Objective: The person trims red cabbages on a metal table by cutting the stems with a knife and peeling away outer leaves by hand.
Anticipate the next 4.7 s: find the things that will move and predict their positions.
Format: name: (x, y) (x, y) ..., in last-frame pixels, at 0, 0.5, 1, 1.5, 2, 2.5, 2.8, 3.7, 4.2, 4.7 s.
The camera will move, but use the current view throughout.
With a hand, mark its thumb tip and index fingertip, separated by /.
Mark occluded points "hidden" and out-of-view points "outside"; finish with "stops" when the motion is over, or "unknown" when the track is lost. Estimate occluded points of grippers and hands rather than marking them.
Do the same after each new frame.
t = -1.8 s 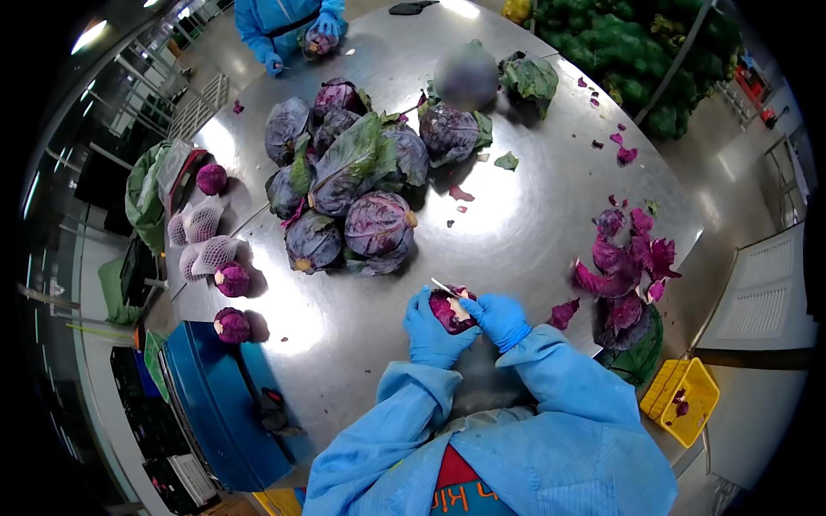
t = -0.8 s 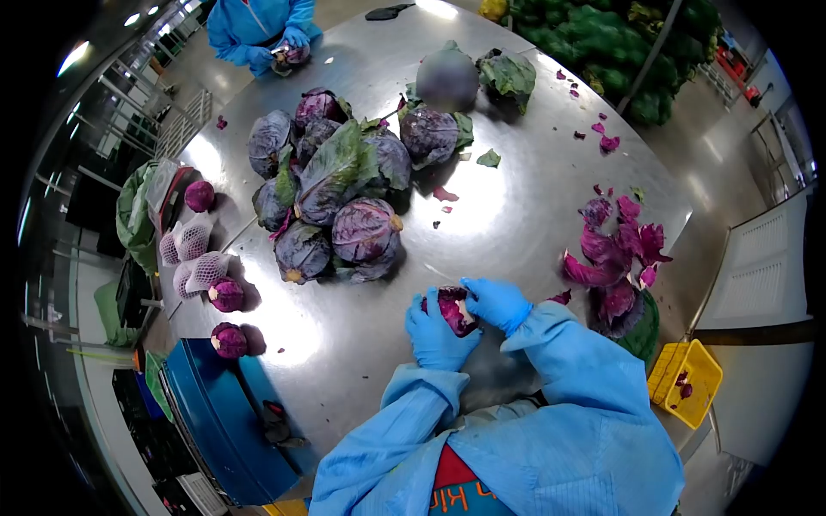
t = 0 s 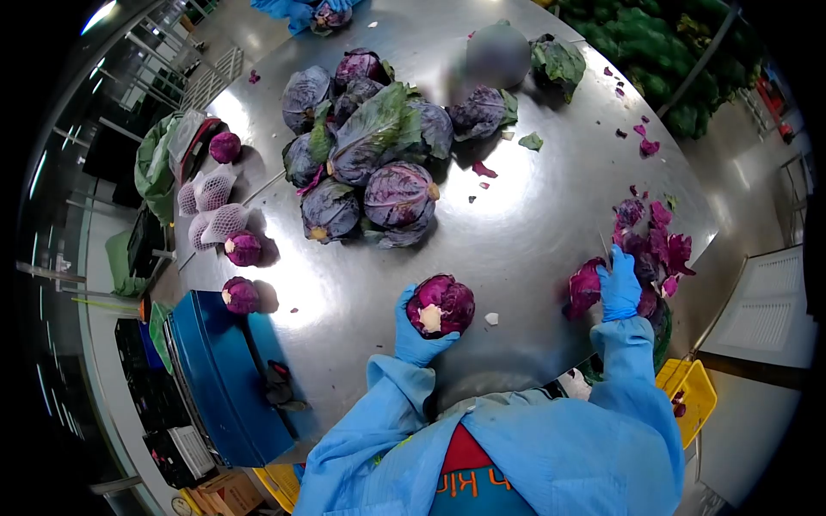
trimmed red cabbage: (441, 306) (442, 310) (446, 296) (471, 298) (446, 306) (438, 305) (445, 312) (433, 313) (423, 312) (410, 306)
curved knife: (607, 255) (454, 297) (585, 256) (494, 276) (464, 255) (441, 279) (465, 269) (521, 244) (464, 271) hidden
round purple cabbage leaf: hidden hidden (554, 279) (547, 203) stops
small purple leaf piece: hidden hidden hidden hidden hidden hidden (486, 251) (536, 240) stops
torn purple cabbage leaf: hidden hidden hidden hidden hidden hidden hidden (505, 267) (532, 261) (532, 261)
left hand: (457, 335)/(411, 290) (458, 346)/(423, 287) (469, 319)/(420, 281) (494, 322)/(449, 283) (450, 334)/(414, 282) (449, 310)/(401, 284) (455, 335)/(417, 279) (437, 328)/(401, 288) (425, 329)/(397, 292) (394, 318)/(401, 294)
right hand: (593, 269)/(601, 253) (473, 315)/(466, 297) (568, 297)/(573, 281) (486, 304)/(496, 305) (472, 281)/(463, 265) (461, 290)/(454, 276) (502, 247)/(506, 248) (526, 267)/(533, 263) (453, 296)/(451, 293) (536, 284)/(541, 280)

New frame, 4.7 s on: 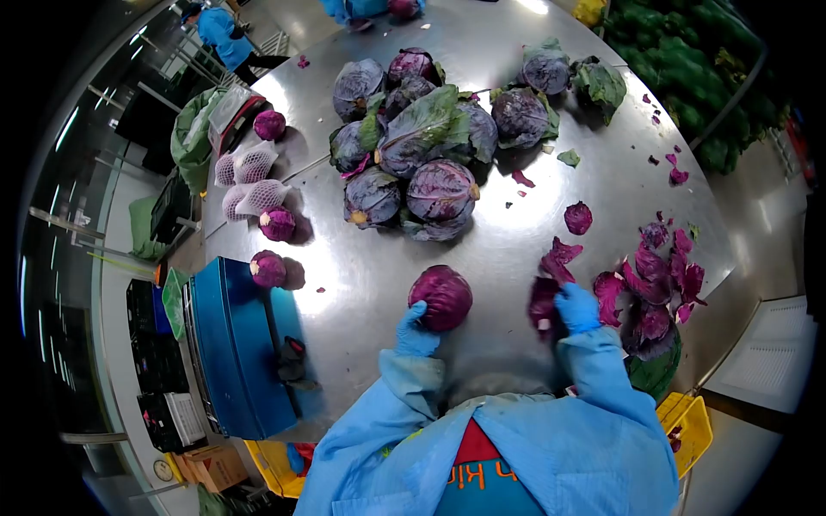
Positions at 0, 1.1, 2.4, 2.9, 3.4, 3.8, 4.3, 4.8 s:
trimmed red cabbage: (440, 297) (498, 295) (500, 293) (505, 289) (484, 300) (477, 306) (486, 305) (467, 299)
curved knife: hidden (508, 296) (504, 272) (497, 254) (552, 248) (497, 283) (484, 307) (591, 262)
purple cabbage leaf: (543, 303) (606, 291) (606, 291) (606, 291) hidden hidden hidden hidden
purple cabbage leaf: hidden hidden hidden hidden (540, 279) (588, 276) (588, 276) hidden
left hand: (425, 306)/(432, 285) (509, 322)/(476, 267) (511, 311)/(484, 260) (519, 310)/(496, 263) (492, 328)/(472, 272) (477, 333)/(461, 275) (485, 337)/(488, 274) (466, 324)/(451, 267)
right hand: (559, 294)/(564, 291) (522, 311)/(527, 315) (513, 292)/(524, 297) (513, 281)/(518, 272) (561, 273)/(562, 267) (512, 299)/(503, 276) (510, 316)/(506, 300) (587, 293)/(595, 276)

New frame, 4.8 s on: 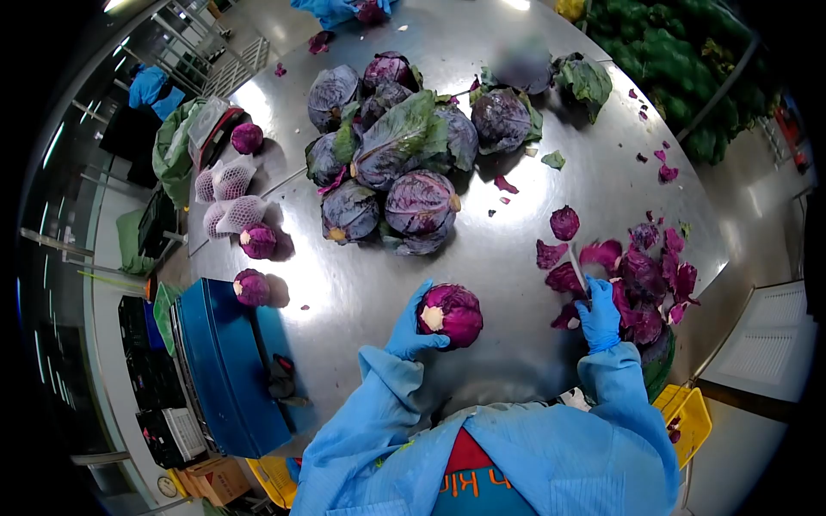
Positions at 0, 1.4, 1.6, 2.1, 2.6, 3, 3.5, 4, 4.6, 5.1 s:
trimmed red cabbage: (450, 316) (446, 322) (452, 317) (446, 315) (441, 321) (435, 323) (436, 322) (445, 322) (451, 324) (444, 338)
curved knife: (578, 271) hidden (477, 308) (475, 310) (472, 312) (470, 314) hidden hidden (470, 290) (473, 297)
left hand: (450, 343)/(432, 283) (438, 367)/(427, 361) (462, 316)/(414, 306) (464, 320)/(413, 298) (452, 324)/(412, 297) (442, 324)/(408, 299) (444, 325)/(409, 299) (455, 336)/(411, 298) (458, 351)/(428, 299) (446, 370)/(432, 308)
right hand: (575, 302)/(583, 285) (464, 322)/(475, 289) (464, 319)/(469, 289) (462, 330)/(463, 302) (456, 329)/(467, 302) (457, 334)/(462, 310) (487, 297)/(483, 282) (713, 412)/(701, 405) (469, 315)/(472, 301) (559, 293)/(564, 294)

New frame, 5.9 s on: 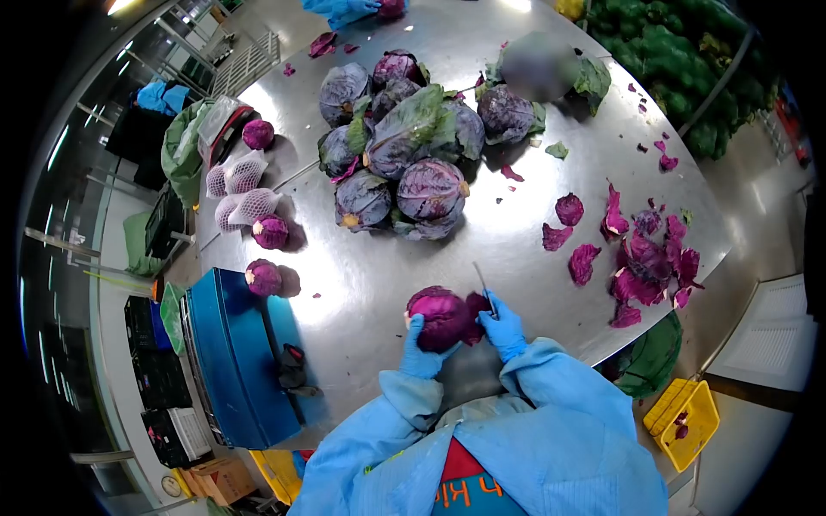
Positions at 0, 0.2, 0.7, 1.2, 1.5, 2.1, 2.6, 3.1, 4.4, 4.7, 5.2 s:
trimmed red cabbage: (436, 317) (425, 318) (492, 329) (495, 317) (495, 314) (494, 313) (496, 313) (502, 317) (481, 318) (467, 321) (446, 340)
curved knife: (487, 290) (488, 294) (494, 304) (499, 315) (493, 312) (492, 297) (518, 285) hidden (512, 330) hidden hidden
purple cabbage leaf: (475, 316) (512, 298) (609, 255) (609, 255) (609, 255) (609, 255) (609, 255) (609, 255) (609, 255) hidden hidden
purple cabbage leaf: hidden hidden hidden hidden hidden hidden hidden (519, 280) (597, 274) stops
left hand: (418, 317)/(427, 308) (397, 320)/(423, 307) (503, 354)/(466, 302) (508, 337)/(491, 297) (508, 332)/(494, 298) (510, 326)/(495, 293) (507, 327)/(483, 282) (509, 339)/(492, 286) (486, 341)/(469, 288) (471, 344)/(446, 291) (456, 349)/(426, 319)
right hand: (481, 311)/(489, 290) (516, 292)/(520, 272) (618, 321)/(628, 309) (515, 330)/(523, 333) (512, 320)/(518, 326) (506, 308)/(519, 321) (514, 305)/(518, 306) (521, 293)/(525, 283) (521, 350)/(529, 339) (580, 305)/(600, 281) (486, 336)/(481, 320)

